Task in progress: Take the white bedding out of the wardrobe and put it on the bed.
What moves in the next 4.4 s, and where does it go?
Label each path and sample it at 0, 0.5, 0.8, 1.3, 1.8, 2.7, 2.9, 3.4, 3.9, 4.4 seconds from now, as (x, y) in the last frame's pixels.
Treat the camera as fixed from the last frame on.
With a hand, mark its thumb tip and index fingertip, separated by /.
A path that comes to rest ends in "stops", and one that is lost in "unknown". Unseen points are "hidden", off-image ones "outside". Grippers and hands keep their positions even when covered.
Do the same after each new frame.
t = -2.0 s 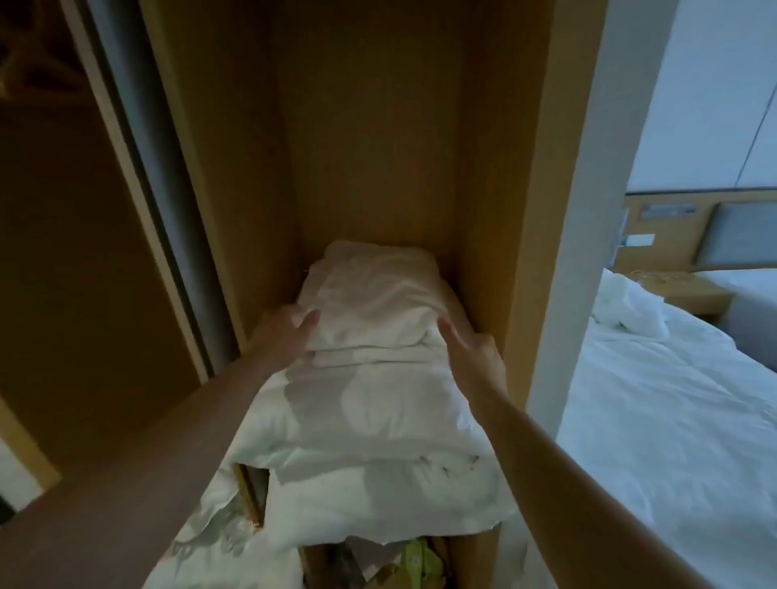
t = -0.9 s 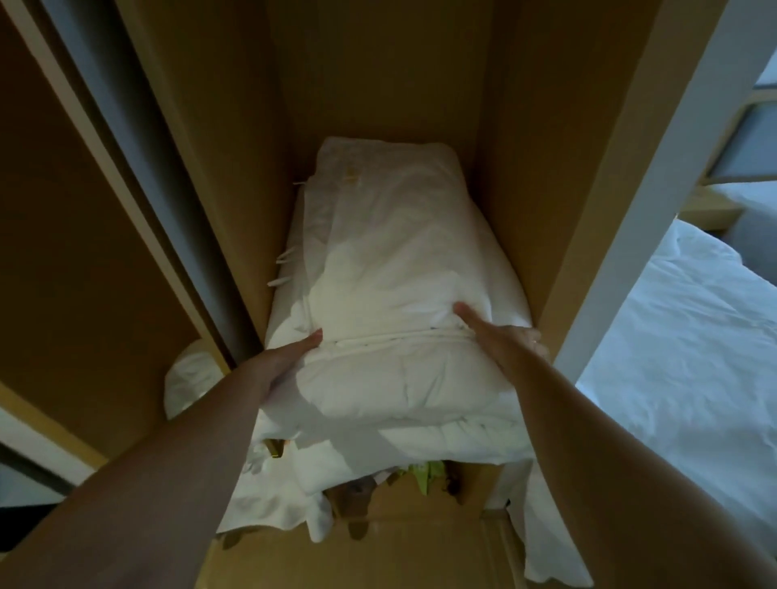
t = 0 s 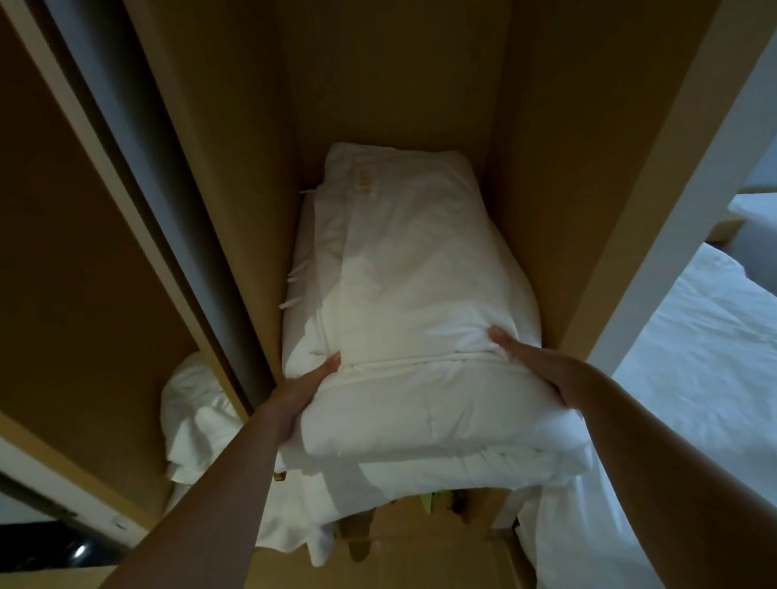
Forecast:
white duvet cover with gold logo: (407, 255) (411, 255) (414, 254) (421, 246) (403, 289) hidden hidden hidden hidden outside
white quilted duvet: (431, 419) (429, 420) (430, 414) (433, 402) (400, 506) hidden hidden hidden hidden outside
left hand: (344, 348)/(329, 372) (344, 347)/(324, 374) (354, 344)/(342, 381) (352, 329)/(310, 363) (308, 366)/(292, 376) unknown
right hand: (491, 327)/(527, 353) (494, 325)/(528, 361) (490, 327)/(527, 359) (493, 319)/(528, 354) (503, 395)/(531, 440) unknown

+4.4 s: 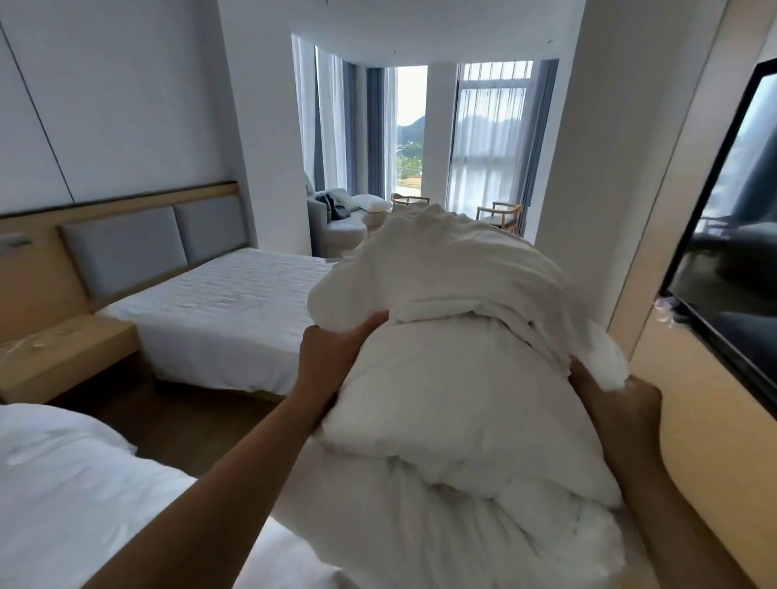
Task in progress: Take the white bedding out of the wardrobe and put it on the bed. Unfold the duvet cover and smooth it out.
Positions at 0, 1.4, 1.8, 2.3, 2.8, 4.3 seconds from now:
white duvet cover with gold logo: (461, 267) (291, 205) (295, 253) (290, 239) (287, 236) (270, 229)
white quilted duvet: (461, 431) (292, 257) (285, 307) stops
left hand: (391, 309)/(360, 324) (270, 219)/(268, 225) (268, 262)/(257, 275) (278, 243)/(277, 247) (274, 242)/(273, 243) (268, 232)/(271, 235)
right hand: (563, 361)/(578, 386) (305, 228)/(307, 236) (296, 264)/(317, 280) (283, 253)/(299, 246) (288, 250)/(291, 248) (270, 240)/(270, 244)

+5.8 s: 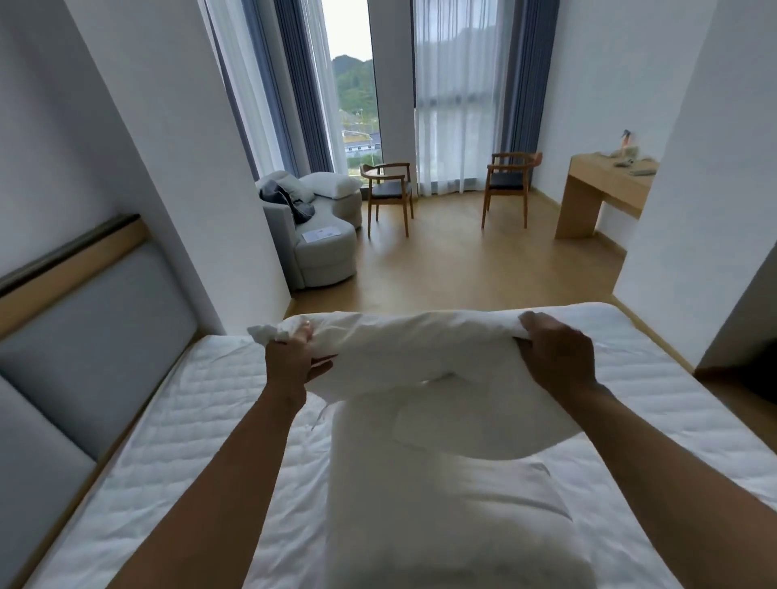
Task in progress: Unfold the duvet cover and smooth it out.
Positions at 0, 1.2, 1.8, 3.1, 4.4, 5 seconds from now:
white duvet cover with gold logo: (437, 370) (359, 329) (398, 458) (390, 483) (380, 468) (397, 482)
left hand: (307, 320)/(308, 329) (303, 298)/(316, 296) (387, 536)/(327, 496) (326, 483)/(325, 492) (361, 437)/(358, 442) (308, 470)/(317, 442)
right hand: (522, 333)/(526, 328) (435, 245)/(468, 258) (425, 421)/(424, 420) (481, 541)/(507, 549) (368, 426)/(367, 450) (491, 434)/(500, 452)

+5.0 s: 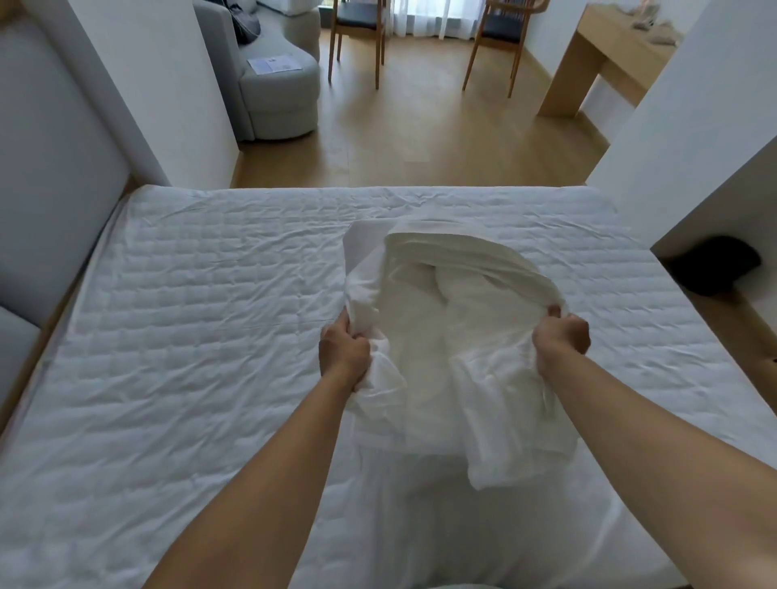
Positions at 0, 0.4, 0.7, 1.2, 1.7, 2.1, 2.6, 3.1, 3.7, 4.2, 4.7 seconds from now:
white duvet cover with gold logo: (455, 352) (471, 355) (505, 363) (497, 377) (402, 395) (76, 288) outside (43, 62) (9, 93) (107, 330) (121, 383)
left hand: (357, 341)/(358, 312) (399, 338)/(377, 287) (467, 283)/(473, 204) (433, 251)/(445, 241) (73, 206)/(101, 192) outside outside outside outside (6, 490)/(36, 472) outside/(25, 576)
right hand: (560, 308)/(558, 325) (532, 322)/(544, 330) (517, 341)/(505, 324) (579, 390)/(586, 365) (394, 332)/(430, 304) (94, 144)/(121, 144) (140, 337)/(165, 333) outside (140, 88)/(121, 67) (229, 442)/(218, 443) (222, 554)/(212, 535)

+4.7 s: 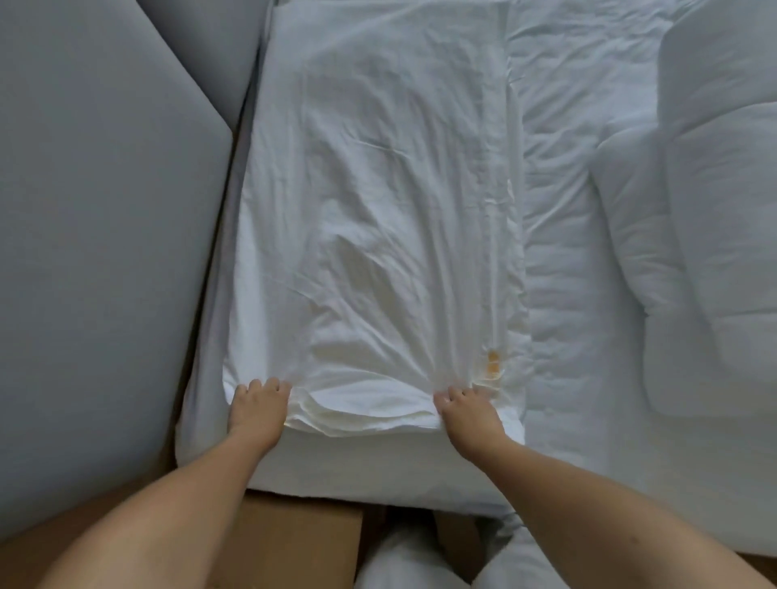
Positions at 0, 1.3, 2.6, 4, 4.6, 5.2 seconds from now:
white duvet cover with gold logo: (382, 219) (383, 69) stops
white quilted duvet: (704, 231) (773, 199) outside (639, 230) stops
left hand: (261, 413)/(281, 390) outside outside (475, 413)/(478, 385) outside outside
right hand: (468, 422)/(447, 399) outside outside (596, 381)/(589, 359) outside outside

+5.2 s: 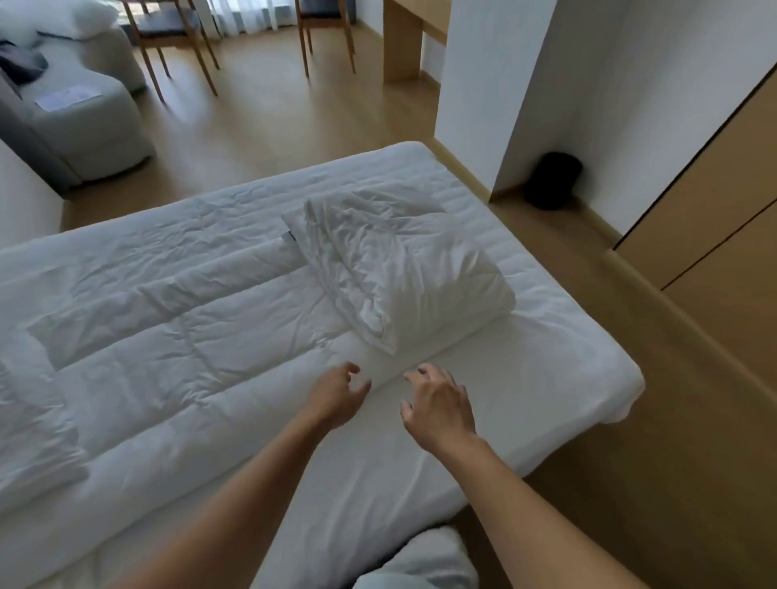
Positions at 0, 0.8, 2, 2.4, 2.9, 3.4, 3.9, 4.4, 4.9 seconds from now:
white quilted duvet: (243, 346) (327, 315) (384, 286) (376, 292) (404, 270) (403, 273) (381, 290) (385, 300) (396, 303)
left hand: (371, 380)/(357, 370) (526, 282)/(527, 267) (573, 198)/(557, 195) (548, 168)/(546, 180) (596, 148)/(594, 156) (581, 119)/(581, 133) (524, 182)/(514, 191) (568, 160)/(545, 156) (557, 205)/(554, 230)
right hand: (403, 398)/(406, 371) (496, 244)/(504, 243) (592, 183)/(568, 175) (541, 125)/(543, 133) (525, 93)/(525, 103) (551, 124)/(525, 128) (556, 144)/(543, 160) (501, 176)/(500, 180) (608, 196)/(619, 188)

